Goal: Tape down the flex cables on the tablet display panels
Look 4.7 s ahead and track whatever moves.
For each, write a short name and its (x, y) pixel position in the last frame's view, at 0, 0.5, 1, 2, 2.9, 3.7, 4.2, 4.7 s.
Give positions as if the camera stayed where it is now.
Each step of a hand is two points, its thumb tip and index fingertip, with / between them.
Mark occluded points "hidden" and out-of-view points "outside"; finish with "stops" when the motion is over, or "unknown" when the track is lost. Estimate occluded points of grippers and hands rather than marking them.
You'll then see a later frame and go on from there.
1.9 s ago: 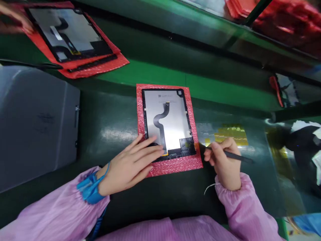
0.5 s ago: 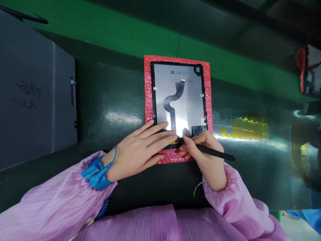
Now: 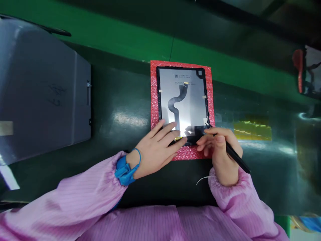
black tweezers: (231, 151) (239, 151) (218, 161) (191, 97) (291, 145) (276, 136) (286, 148) (283, 140)
tablet display panel: (184, 105) (184, 105) (184, 105) (184, 105) hidden outside stops
red bubble wrap bag: (183, 110) (183, 110) (183, 110) (183, 110) hidden (130, 23) stops
white tape strip: (8, 175) outside (184, 166) (167, 112) hidden hidden hidden hidden
small yellow tape piece: hidden hidden hidden hidden hidden (247, 125) (248, 132) hidden
left hand: (175, 151)/(186, 142) outside/(20, 176) (184, 177)/(188, 161) (162, 129)/(169, 119) unknown
right hand: (215, 135)/(206, 134) (227, 134)/(214, 139) (182, 170)/(204, 154) (165, 100)/(185, 95) (292, 128)/(275, 124) (256, 123)/(255, 131) (269, 134)/(266, 141) unknown

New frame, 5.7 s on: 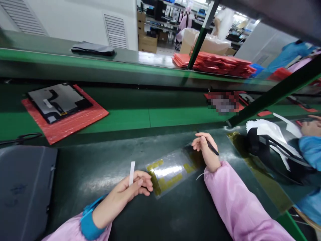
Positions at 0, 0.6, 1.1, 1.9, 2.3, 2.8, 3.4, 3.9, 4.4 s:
black tweezers: (211, 147) (205, 133) (198, 117) (178, 112) (163, 124) (178, 149) (208, 198) (217, 190) (197, 207)
tablet display panel: (223, 102) (218, 103) (176, 101) (124, 149) (114, 161) (89, 163) (152, 176) (158, 172) (155, 169)
red bubble wrap bag: (222, 102) (222, 102) (222, 102) (159, 114) (157, 112) (160, 139) (166, 190) (153, 172) (153, 172)
white tape strip: (132, 173) (130, 164) (158, 141) (50, 145) outside hidden (106, 155) (117, 148) outside
small yellow tape piece: hidden hidden hidden hidden hidden hidden hidden (191, 168) (166, 199)
left hand: (144, 179)/(150, 181) (143, 172)/(150, 168) (183, 151)/(157, 116) (83, 131)/(88, 131) (54, 129)/(51, 141) outside (131, 147)/(127, 148) (139, 153)/(128, 142) (148, 216)/(161, 207)
right hand: (201, 134)/(195, 136) (214, 113)/(212, 112) (187, 112)/(191, 120) (170, 113)/(180, 108) (156, 126)/(159, 121) (165, 166)/(160, 174) (194, 210)/(205, 204) (213, 186)/(202, 185) (187, 202)/(191, 207)

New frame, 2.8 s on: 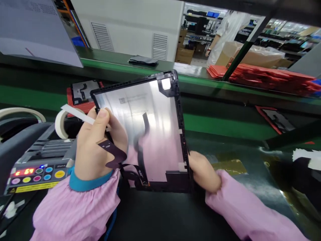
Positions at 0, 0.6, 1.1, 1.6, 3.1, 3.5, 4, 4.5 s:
black tweezers: (201, 150) (225, 203) (236, 198) (212, 206) (199, 218) (199, 217) (198, 196) (198, 173)
tablet display panel: (145, 133) (173, 166) (177, 166) (176, 162) stops
red bubble wrap bag: (185, 138) (184, 182) (175, 163) stops
white tape strip: (78, 114) (149, 138) (155, 137) (162, 202) (163, 211) (163, 212) outside (178, 184)
small yellow tape piece: hidden hidden (212, 170) (182, 189) (176, 196) stops
left hand: (108, 108)/(101, 113) (162, 136)/(157, 137) (166, 144)/(158, 133) (166, 195)/(178, 192) (165, 199)/(174, 199) (163, 199)/(174, 201) (175, 232)/(184, 230) (168, 205)/(178, 200)
right hand: (186, 161)/(181, 166) (208, 208)/(220, 207) (233, 193)/(220, 189) (202, 198)/(205, 204) (186, 215)/(192, 214) (187, 212)/(193, 213) unknown

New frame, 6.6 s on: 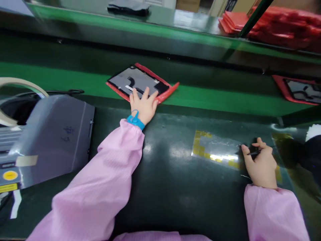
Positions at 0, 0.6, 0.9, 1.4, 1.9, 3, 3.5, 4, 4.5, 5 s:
black tweezers: (253, 153) (238, 139) (258, 137) (250, 141) (251, 140) (255, 140) (252, 140) (252, 138) (263, 108) (232, 89)
tablet display panel: (137, 83) (31, 66) stops
red bubble wrap bag: (148, 86) (44, 70) stops
tablet display panel: (303, 90) (303, 90) (303, 90) (303, 90) (303, 90) (303, 90) (303, 90) (303, 90) (303, 90) (252, 79)
red bubble wrap bag: (297, 90) (297, 90) (297, 90) (297, 90) (297, 90) (297, 90) (297, 90) (297, 90) (297, 90) (239, 77)
white tape strip: (131, 88) (123, 81) stops
small yellow tape piece: (160, 146) (147, 84) (147, 84) (147, 84) (147, 84) (147, 84) (147, 84) hidden hidden hidden
left hand: (158, 102)/(159, 93) (192, 160)/(200, 147) (191, 157)/(200, 145) (192, 157)/(199, 145) (192, 157)/(199, 145) (192, 157)/(199, 145) (191, 157)/(199, 146) (192, 157)/(199, 145) (191, 157)/(200, 145) (187, 145)/(198, 134)
right hand: (243, 147)/(251, 147) (227, 129)/(221, 130) (256, 128)/(248, 130) (236, 130)/(242, 137) (238, 130)/(243, 138) (241, 130)/(245, 138) (235, 131)/(240, 136) (241, 129)/(243, 137) (251, 106)/(248, 106) (235, 88)/(231, 87)

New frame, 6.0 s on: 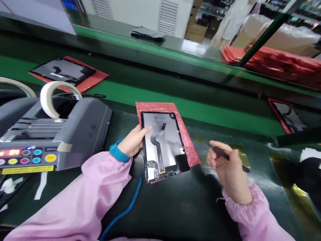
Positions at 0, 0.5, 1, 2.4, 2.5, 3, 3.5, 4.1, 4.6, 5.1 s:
black tweezers: (227, 157) (197, 175) (189, 176) (189, 176) (189, 176) (209, 160) (208, 166) (177, 159) (166, 139) (166, 134)
tablet display panel: (164, 145) (162, 143) (156, 146) stops
red bubble wrap bag: (168, 135) (164, 136) (160, 135) stops
white tape strip: (41, 185) (41, 185) (41, 185) (41, 185) (41, 185) (41, 185) (46, 184) (151, 182) (149, 151) (149, 153)
small yellow tape piece: (199, 140) (170, 173) (166, 177) stops
left hand: (153, 128)/(154, 124) (156, 179)/(167, 161) (156, 186)/(168, 168) (157, 184)/(165, 175) (158, 184)/(166, 176) (161, 183)/(175, 171) (32, 197)/(78, 189) (169, 193)/(177, 187) (150, 167)/(157, 167) (151, 161)/(157, 155)
right hand: (234, 150)/(213, 146) (187, 170)/(192, 174) (178, 177)/(183, 178) (175, 178)/(181, 178) (176, 178)/(182, 178) (203, 158)/(201, 152) (195, 165)/(198, 158) (156, 170)/(176, 165) (150, 148)/(164, 142) (150, 142)/(163, 136)

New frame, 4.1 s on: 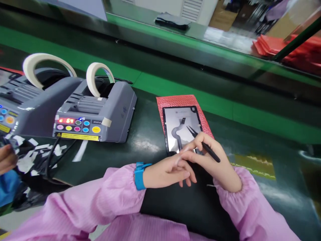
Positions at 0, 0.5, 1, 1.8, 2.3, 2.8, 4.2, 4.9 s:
black tweezers: (205, 145) (189, 127) (188, 122) (258, 163) (251, 148) (286, 161) (300, 167) (296, 160)
tablet display panel: (183, 131) (183, 131) (183, 131) (194, 86) (214, 73) stops
red bubble wrap bag: (184, 122) (184, 122) (184, 122) (189, 83) (211, 71) stops
white tape strip: (180, 161) (174, 134) (173, 137) (188, 90) (213, 79) stops
small yellow tape piece: hidden hidden hidden hidden hidden hidden (273, 151) (266, 143)
left hand: (191, 175)/(199, 172) (172, 151)/(177, 152) (171, 146)/(175, 142) (206, 108)/(205, 93) (215, 161)/(225, 151) (206, 156)/(219, 149) stops
right hand: (184, 152)/(202, 151) (173, 133)/(186, 130) (171, 128)/(184, 124) (240, 158)/(246, 153) (242, 142)/(243, 140) (283, 151)/(270, 148) (288, 151)/(282, 163) (296, 148)/(281, 152)

